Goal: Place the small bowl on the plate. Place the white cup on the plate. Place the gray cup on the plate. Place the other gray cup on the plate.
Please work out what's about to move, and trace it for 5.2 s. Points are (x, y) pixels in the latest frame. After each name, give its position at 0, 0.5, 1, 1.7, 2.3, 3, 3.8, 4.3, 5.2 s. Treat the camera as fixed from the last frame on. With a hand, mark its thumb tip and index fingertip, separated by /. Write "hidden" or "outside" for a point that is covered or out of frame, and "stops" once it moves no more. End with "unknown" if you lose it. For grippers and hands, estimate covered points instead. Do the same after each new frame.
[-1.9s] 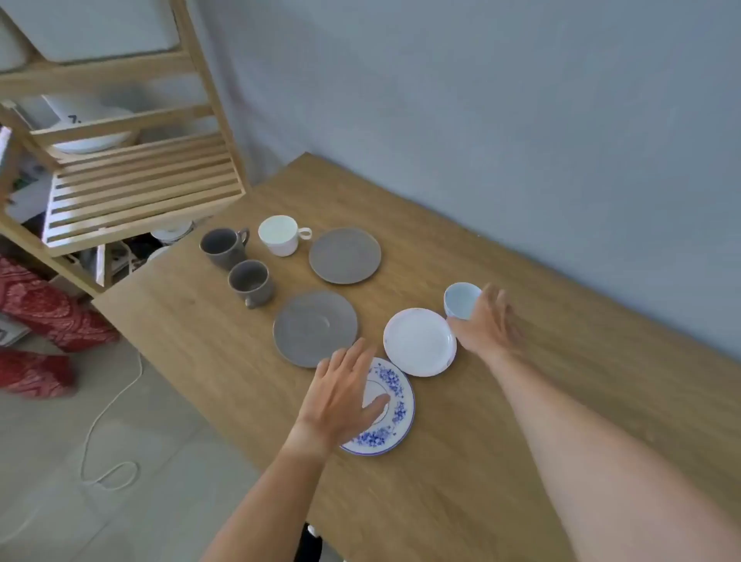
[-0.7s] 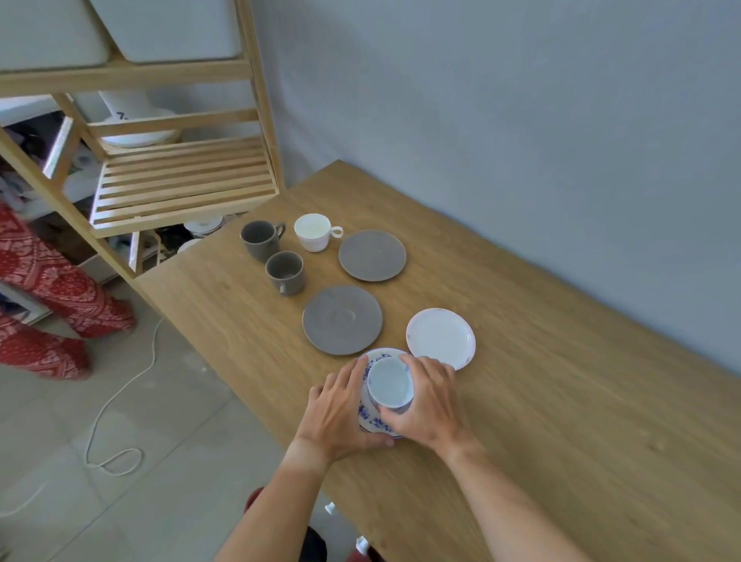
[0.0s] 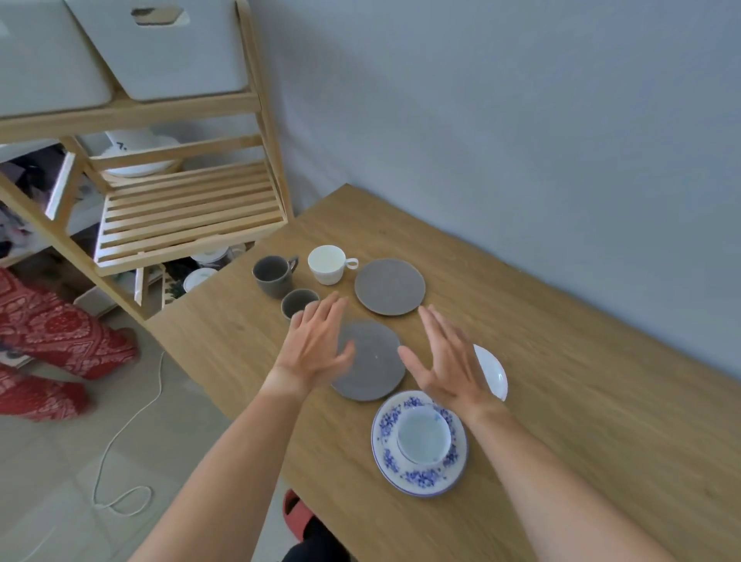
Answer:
white cup: (328, 264) (328, 264) (352, 255) (481, 353) (513, 387) (510, 385) stops
gray cup: (299, 305) (299, 305) (299, 305) (299, 305) (299, 305) (299, 305) (338, 317) (352, 326) (347, 330)
left hand: (353, 341)/(343, 297) (338, 281)/(325, 239) (360, 274)/(337, 244) (478, 378)/(475, 328) (505, 413)/(507, 359) (355, 352)/(336, 314) (341, 335)/(332, 295) (346, 347)/(355, 301) (284, 293)/(265, 253)
right hand: (402, 345)/(422, 306) (373, 310)/(392, 279) (421, 330)/(444, 310) (488, 414)/(521, 372) (485, 430)/(535, 411) (465, 334)/(499, 300) (338, 372)/(383, 329) (328, 370)/(377, 325) (364, 296)/(398, 277)

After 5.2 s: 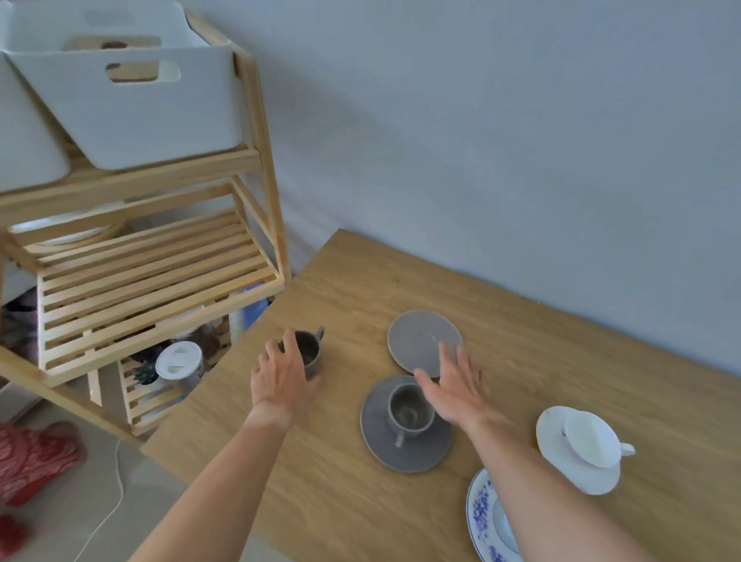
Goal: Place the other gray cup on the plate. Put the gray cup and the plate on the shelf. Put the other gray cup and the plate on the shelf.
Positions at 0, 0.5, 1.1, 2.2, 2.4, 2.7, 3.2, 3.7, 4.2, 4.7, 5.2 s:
gray cup: (303, 351) (347, 329) (429, 329) (345, 293) (274, 288) (175, 298) (113, 274) (115, 258) stops
gray plate: (424, 342) (424, 342) (432, 344) (360, 313) (293, 308) (197, 315) (134, 285) (131, 274) (122, 273) stops
left hand: (322, 376)/(290, 332) (362, 353)/(340, 313) (436, 352)/(429, 310) (363, 313)/(343, 273) (290, 308)/(270, 269) (188, 312)/(166, 276) (129, 288)/(104, 262) (128, 272)/(96, 244) (110, 272)/(75, 252) (223, 287)/(205, 265) (393, 365)/(404, 336)
right hand: (419, 367)/(445, 336) (435, 363)/(466, 342) (437, 368)/(451, 339) (377, 324)/(375, 308) (310, 322)/(307, 304) (214, 324)/(212, 311) (155, 288)/(157, 279) (153, 274)/(155, 271) (157, 278)/(175, 259) (254, 270)/(266, 255) (442, 335)/(453, 312)

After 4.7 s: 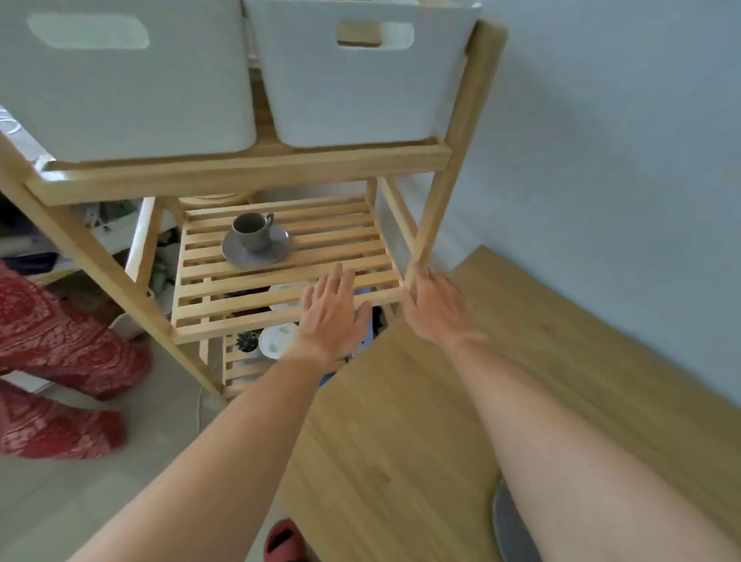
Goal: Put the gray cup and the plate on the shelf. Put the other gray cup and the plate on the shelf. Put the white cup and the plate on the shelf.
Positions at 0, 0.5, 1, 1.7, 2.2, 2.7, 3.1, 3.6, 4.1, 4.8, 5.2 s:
gray cup: (589, 543) (589, 543) (589, 542) (436, 388) (347, 252) (334, 220) stops
gray plate: (512, 524) (512, 524) (535, 527) (433, 407) (352, 277) (342, 241) (337, 233) stops
left hand: (368, 300)/(351, 268) (579, 478)/(588, 433) outside/(597, 501) (444, 417)/(433, 353) (342, 268)/(337, 235) (329, 231)/(326, 215) (326, 223)/(320, 204) (324, 224)/(313, 207) (347, 307)/(341, 286) (678, 551)/(644, 482) outside
right hand: (404, 287)/(416, 270) (638, 443)/(650, 411) (587, 544)/(602, 522) (466, 400)/(470, 400) (366, 280)/(369, 276) (356, 245)/(361, 241) (350, 235)/(360, 231) (356, 232)/(368, 228) (390, 301)/(397, 280) outside outside

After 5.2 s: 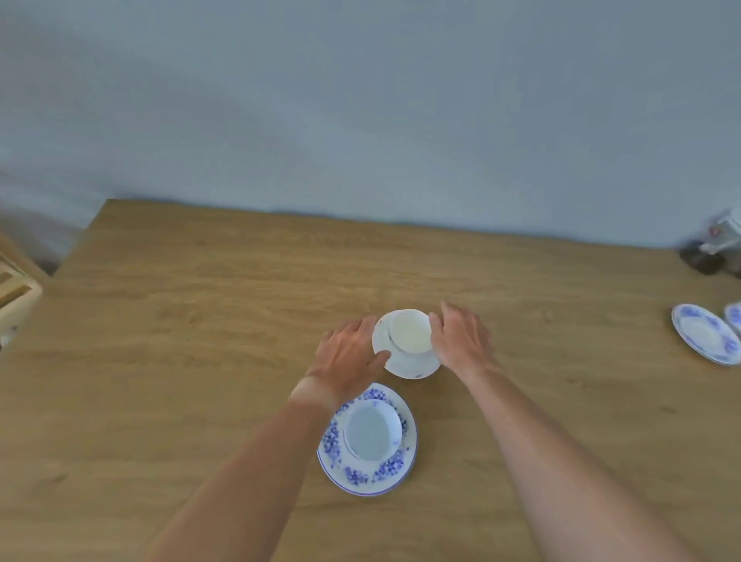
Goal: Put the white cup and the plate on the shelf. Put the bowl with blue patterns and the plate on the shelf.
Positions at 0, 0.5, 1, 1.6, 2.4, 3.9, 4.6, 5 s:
white cup: (411, 333) (416, 327) (311, 314) outside outside outside stops
white plate: (406, 346) (412, 357) (330, 341) outside outside outside stops
left hand: (384, 351)/(375, 318) (418, 355)/(401, 308) (323, 341)/(299, 300) outside outside outside (345, 471)/(362, 385) (366, 458)/(350, 394)
right hand: (437, 314)/(443, 320) (438, 348)/(422, 340) (346, 333)/(344, 323) (2, 367)/outside outside (25, 310)/(36, 263) (429, 411)/(434, 372) (390, 437)/(395, 432)

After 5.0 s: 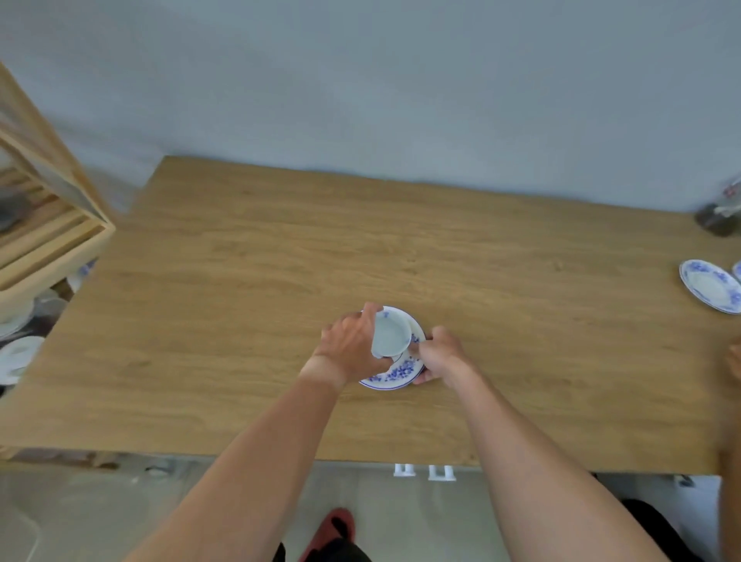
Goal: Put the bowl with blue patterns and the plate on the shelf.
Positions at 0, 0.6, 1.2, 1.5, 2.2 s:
small pale blue bowl: (390, 335) (203, 292) outside outside outside
blue floral patterned plate: (393, 350) (218, 307) (16, 277) (2, 273) outside
left hand: (391, 358)/(377, 310) (216, 316)/(188, 270) (4, 283)/outside outside outside
right hand: (410, 350)/(415, 348) (239, 301)/(227, 301) (36, 279)/(29, 278) (21, 270)/(27, 269) (4, 257)/(25, 262)

